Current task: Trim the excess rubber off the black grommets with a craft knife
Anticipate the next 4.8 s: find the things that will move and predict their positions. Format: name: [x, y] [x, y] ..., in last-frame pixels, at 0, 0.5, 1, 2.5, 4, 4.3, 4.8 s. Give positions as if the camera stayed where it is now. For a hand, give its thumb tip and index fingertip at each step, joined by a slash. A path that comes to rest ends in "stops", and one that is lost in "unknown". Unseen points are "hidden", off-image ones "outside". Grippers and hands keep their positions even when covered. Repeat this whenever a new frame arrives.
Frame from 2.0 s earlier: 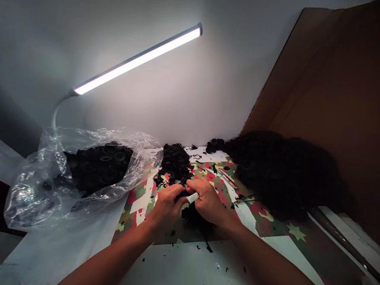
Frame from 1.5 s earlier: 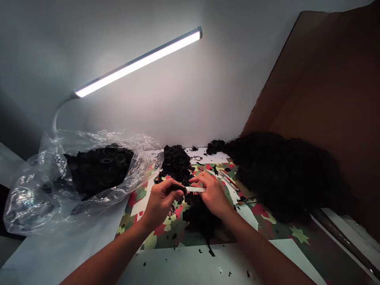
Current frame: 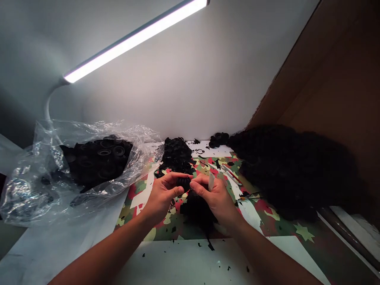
white craft knife: [211, 183] [206, 196] [207, 184] [202, 189] [232, 184] [229, 202] [227, 208]
black rubber grommet: [184, 184] [186, 179] [184, 185] [185, 197] [179, 185] [183, 186] [183, 188]
left hand: [186, 188]/[187, 177] [187, 185]/[188, 171] [191, 193]/[188, 179] [195, 202]/[189, 204] [184, 193]/[180, 179] [184, 188]/[186, 181] [182, 188]/[186, 182]
right hand: [191, 182]/[192, 192] [191, 185]/[190, 191] [193, 180]/[192, 190] [209, 186]/[202, 185] [223, 171]/[199, 178] [198, 191]/[200, 194] [194, 192]/[197, 199]

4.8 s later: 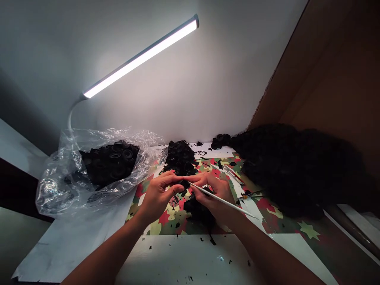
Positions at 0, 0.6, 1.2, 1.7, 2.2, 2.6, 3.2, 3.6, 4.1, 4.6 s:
white craft knife: [223, 201] [212, 213] [225, 198] [222, 202] [220, 205] [213, 216] [228, 176] [224, 183] [219, 191] [210, 200]
black rubber grommet: [184, 184] [184, 186] [174, 186] [180, 190] [178, 191] [180, 190] hidden hidden hidden hidden
sheet of black rubber grommets: [201, 210] [201, 210] [201, 210] [201, 210] [201, 210] [201, 210] [201, 210] [201, 210] [189, 188] [187, 190]
left hand: [183, 185]/[187, 180] [184, 186]/[187, 185] [178, 189]/[178, 180] [180, 188]/[176, 194] [181, 189]/[175, 196] [181, 188]/[176, 194] [155, 157]/[152, 159] [190, 184]/[181, 192] [185, 181]/[177, 189] [185, 183]/[180, 189]
right hand: [194, 188]/[196, 194] [195, 188]/[187, 189] [196, 185]/[200, 193] [191, 192]/[195, 200] [190, 194]/[198, 203] [193, 189]/[185, 188] [207, 166]/[211, 174] [200, 175]/[203, 182] [194, 180]/[198, 188] [192, 183]/[190, 187]

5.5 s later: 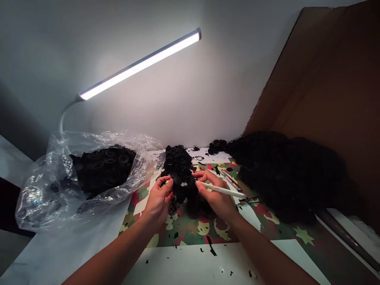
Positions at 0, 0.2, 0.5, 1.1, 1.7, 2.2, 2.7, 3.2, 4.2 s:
white craft knife: [220, 190] [216, 197] [215, 198] [218, 196] [205, 198] [196, 199] [200, 198] [201, 188] [200, 197]
black rubber grommet: [179, 188] [179, 185] [180, 185] [177, 190] [178, 190] [181, 190] [181, 189] [185, 197] [181, 193]
sheet of black rubber grommets: [193, 198] [192, 199] [192, 199] [194, 202] [193, 200] [194, 206] [192, 202] [195, 209] [195, 209]
left hand: [175, 180]/[170, 179] [176, 181]/[172, 178] [180, 185]/[174, 177] [187, 195]/[185, 186] [189, 197]/[183, 190] [185, 195]/[185, 188] [184, 194]/[183, 190] [189, 200]/[190, 198] [188, 198]/[186, 197]
right hand: [198, 182]/[201, 188] [192, 189]/[194, 194] [191, 187]/[190, 192] [192, 190]/[196, 197] [194, 188]/[186, 187] [188, 194]/[184, 187] [188, 190]/[185, 187] [194, 191]/[195, 196] [188, 191]/[188, 196]

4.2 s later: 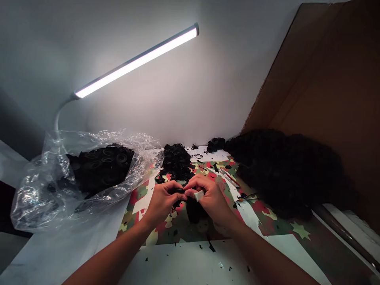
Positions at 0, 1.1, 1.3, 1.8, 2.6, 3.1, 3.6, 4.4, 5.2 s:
white craft knife: [199, 195] [200, 191] [205, 191] [206, 189] [200, 195] [199, 191] [195, 194] hidden [191, 193]
black rubber grommet: [179, 191] [181, 189] [182, 190] [181, 190] [184, 184] [185, 184] [183, 190] [186, 196] [181, 195]
left hand: [187, 196]/[185, 195] [183, 191]/[181, 186] [180, 189]/[181, 184] [179, 187]/[182, 183] [185, 191]/[183, 180] [182, 188]/[181, 184] [186, 194]/[184, 191] [185, 196]/[188, 198] [187, 199]/[187, 200]
right hand: [187, 189]/[187, 194] [185, 192]/[191, 199] [186, 192]/[192, 199] [186, 192]/[192, 199] [188, 186]/[192, 187] [188, 187]/[191, 192] [185, 191]/[183, 188] [197, 190]/[193, 192] [190, 190]/[188, 193]

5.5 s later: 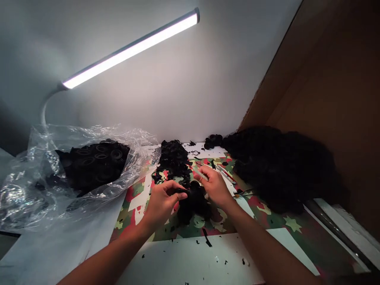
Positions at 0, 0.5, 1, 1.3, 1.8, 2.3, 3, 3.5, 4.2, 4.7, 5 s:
white craft knife: [200, 174] [189, 185] [225, 164] [225, 183] [216, 197] [214, 194] [214, 185] [222, 176] [212, 192] [215, 181] [228, 196]
black rubber grommet: [178, 192] [180, 190] [179, 192] [181, 190] [178, 193] [178, 193] [179, 192] [179, 184] [177, 180] stops
left hand: [186, 194]/[185, 194] [187, 194]/[184, 194] [187, 197]/[186, 194] [185, 196]/[185, 193] [179, 195]/[181, 195] [182, 195]/[181, 195] [187, 199]/[185, 194] [184, 189]/[182, 179] [180, 183]/[178, 171] [173, 177]/[179, 169] [172, 175]/[180, 169]
right hand: [196, 172]/[198, 179] [197, 193]/[192, 191] [211, 162]/[202, 171] [198, 176]/[192, 183] [185, 195]/[186, 197] [185, 194]/[186, 197] [194, 176]/[192, 182] [197, 170]/[200, 179] [189, 184]/[189, 189] [197, 173]/[198, 179] [202, 172]/[196, 172]

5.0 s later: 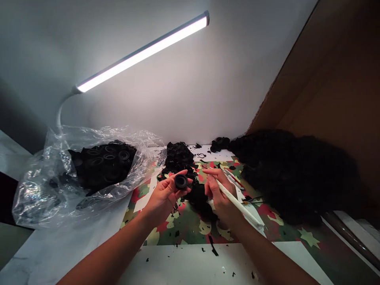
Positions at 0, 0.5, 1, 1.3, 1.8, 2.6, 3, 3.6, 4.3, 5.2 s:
white craft knife: [236, 203] [214, 210] [221, 211] [213, 204] [206, 210] [212, 209] [217, 192] [206, 203] [218, 203] [211, 191]
black rubber grommet: [181, 182] [186, 189] [186, 187] [185, 186] [186, 189] hidden hidden hidden hidden hidden
black rubber grommet: hidden hidden hidden hidden hidden hidden hidden [190, 193] [185, 183] [187, 186]
sheet of black rubber grommets: [201, 201] [201, 201] [201, 201] [201, 201] [201, 201] [201, 201] [201, 201] [195, 209] [194, 203] [198, 207]
left hand: [177, 179]/[185, 172] [192, 197]/[189, 179] [188, 193]/[188, 180] [187, 193]/[183, 171] [187, 194]/[184, 172] [138, 158]/[142, 151] [111, 151]/[107, 144] [194, 196]/[189, 192] [185, 189]/[185, 177] [188, 192]/[187, 182]
right hand: [209, 177]/[202, 176] [194, 184]/[195, 198] [195, 184]/[198, 200] [193, 184]/[194, 197] [189, 193]/[187, 184] [197, 183]/[194, 181] [206, 173]/[202, 173] [194, 186]/[195, 189] [195, 189]/[197, 194] [205, 184]/[204, 190]

